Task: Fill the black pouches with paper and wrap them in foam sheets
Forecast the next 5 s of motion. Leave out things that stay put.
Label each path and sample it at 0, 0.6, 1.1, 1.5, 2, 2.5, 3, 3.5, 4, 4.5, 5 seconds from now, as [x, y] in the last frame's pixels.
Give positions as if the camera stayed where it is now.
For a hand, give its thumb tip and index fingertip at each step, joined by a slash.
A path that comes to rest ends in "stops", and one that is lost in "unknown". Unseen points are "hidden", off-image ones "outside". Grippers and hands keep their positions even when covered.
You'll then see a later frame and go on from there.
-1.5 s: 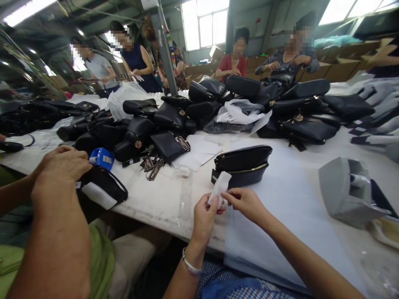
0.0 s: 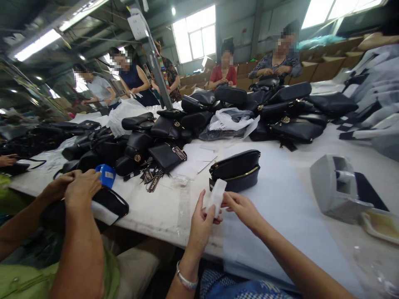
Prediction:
black zippered pouch: [236, 171] [237, 176] [273, 190] [270, 195] [271, 189] stops
white foam sheet: [274, 216] [274, 216] [274, 216] [274, 216] [274, 216] [274, 216] [274, 216] [274, 216] [267, 187] [278, 159] [265, 193]
left hand: [214, 204]/[203, 192] [226, 193]/[212, 175] [226, 202]/[241, 185] [249, 203]/[243, 182] [259, 201]/[254, 181] [255, 203]/[253, 183] [249, 209]/[250, 186] unknown
right hand: [223, 194]/[220, 200] [255, 171]/[255, 151] [322, 208]/[299, 193] [317, 217]/[305, 200] [390, 228]/[381, 215] [331, 161]/[326, 161] [260, 153]/[258, 148] [264, 145]/[263, 141] [269, 139]/[266, 141] [303, 155]/[297, 157] [320, 195]/[306, 191]

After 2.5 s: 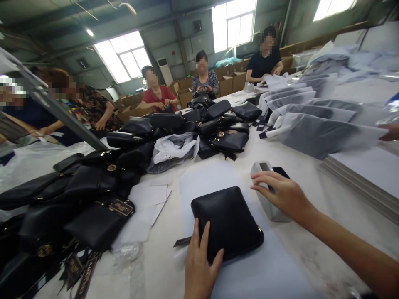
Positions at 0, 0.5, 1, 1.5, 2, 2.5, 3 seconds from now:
white foam sheet: [231, 237] [231, 237] [231, 237] [223, 216] [220, 189] [223, 226] [219, 217]
right hand: [256, 185]/[253, 184] [211, 172]/[208, 168] [212, 164]/[210, 159] [212, 160]/[211, 161] [235, 185]/[231, 187] [260, 220]/[249, 220] [257, 225]/[246, 224]

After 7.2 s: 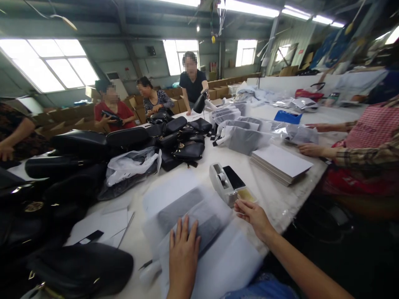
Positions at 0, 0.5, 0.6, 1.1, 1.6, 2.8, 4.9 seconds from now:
black zippered pouch: hidden [227, 153] [227, 153] [227, 153] [227, 153] [227, 153] [240, 149]
left hand: [192, 236]/[196, 222] [194, 236]/[196, 221] [194, 236]/[196, 221] [194, 235]/[196, 221] [194, 235]/[196, 221] [177, 235]/[186, 217] unknown
right hand: [237, 200]/[234, 202] [224, 210]/[224, 212] [211, 211]/[212, 212] [196, 200]/[198, 190] [228, 186]/[229, 190] [228, 209]/[226, 212] [248, 125]/[246, 133]

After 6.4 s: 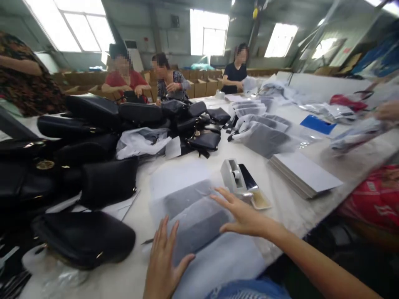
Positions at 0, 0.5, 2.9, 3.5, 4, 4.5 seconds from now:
black zippered pouch: [195, 218] [190, 205] hidden [259, 147] stops
white foam sheet: [195, 218] [190, 205] hidden [257, 146] stops
black zippered pouch: [109, 182] [109, 182] [100, 181] [173, 192] [218, 252] [200, 219]
left hand: [184, 250]/[175, 224] [171, 236]/[168, 210] unknown
right hand: [220, 232]/[210, 196] [218, 209]/[207, 190] [109, 173]/[120, 167] [197, 175]/[196, 161] [229, 217]/[223, 215] [211, 201]/[213, 191]

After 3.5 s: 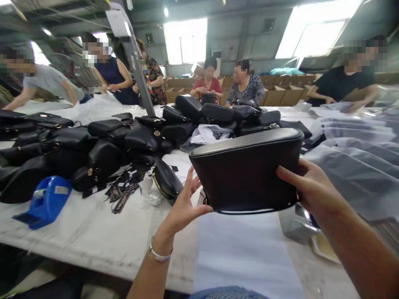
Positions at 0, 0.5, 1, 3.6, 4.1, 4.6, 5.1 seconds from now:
black zippered pouch: [248, 172] [263, 244] [245, 216] stops
left hand: [213, 208]/[194, 168] [218, 273]/[219, 225] [207, 226]/[212, 214] [239, 225]/[249, 217] [241, 227]/[250, 216] [242, 230]/[250, 217] [246, 221]/[250, 216]
right hand: [272, 168]/[269, 160] [283, 228]/[273, 224] [261, 208]/[264, 202] [242, 168]/[241, 165] [242, 167]/[241, 167] [243, 166]/[241, 165] [237, 167]/[236, 165]

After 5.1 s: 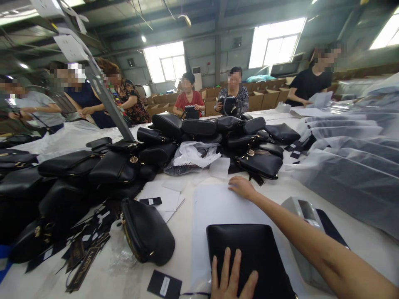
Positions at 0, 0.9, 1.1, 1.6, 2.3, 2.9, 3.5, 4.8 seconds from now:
white foam sheet: [243, 253] [241, 251] [244, 257] [250, 272] [254, 290] outside outside [253, 271]
left hand: [252, 276]/[257, 271] [251, 277]/[256, 271] [250, 295]/[252, 269] [218, 243]/[224, 244] outside/[255, 262] outside/[253, 269] outside/[256, 297] [241, 269]/[242, 270]
right hand: [230, 187]/[229, 184] [231, 185]/[231, 185] [232, 185]/[231, 186] [277, 256]/[263, 257] [292, 290]/[272, 281] outside outside [271, 263]/[269, 265]

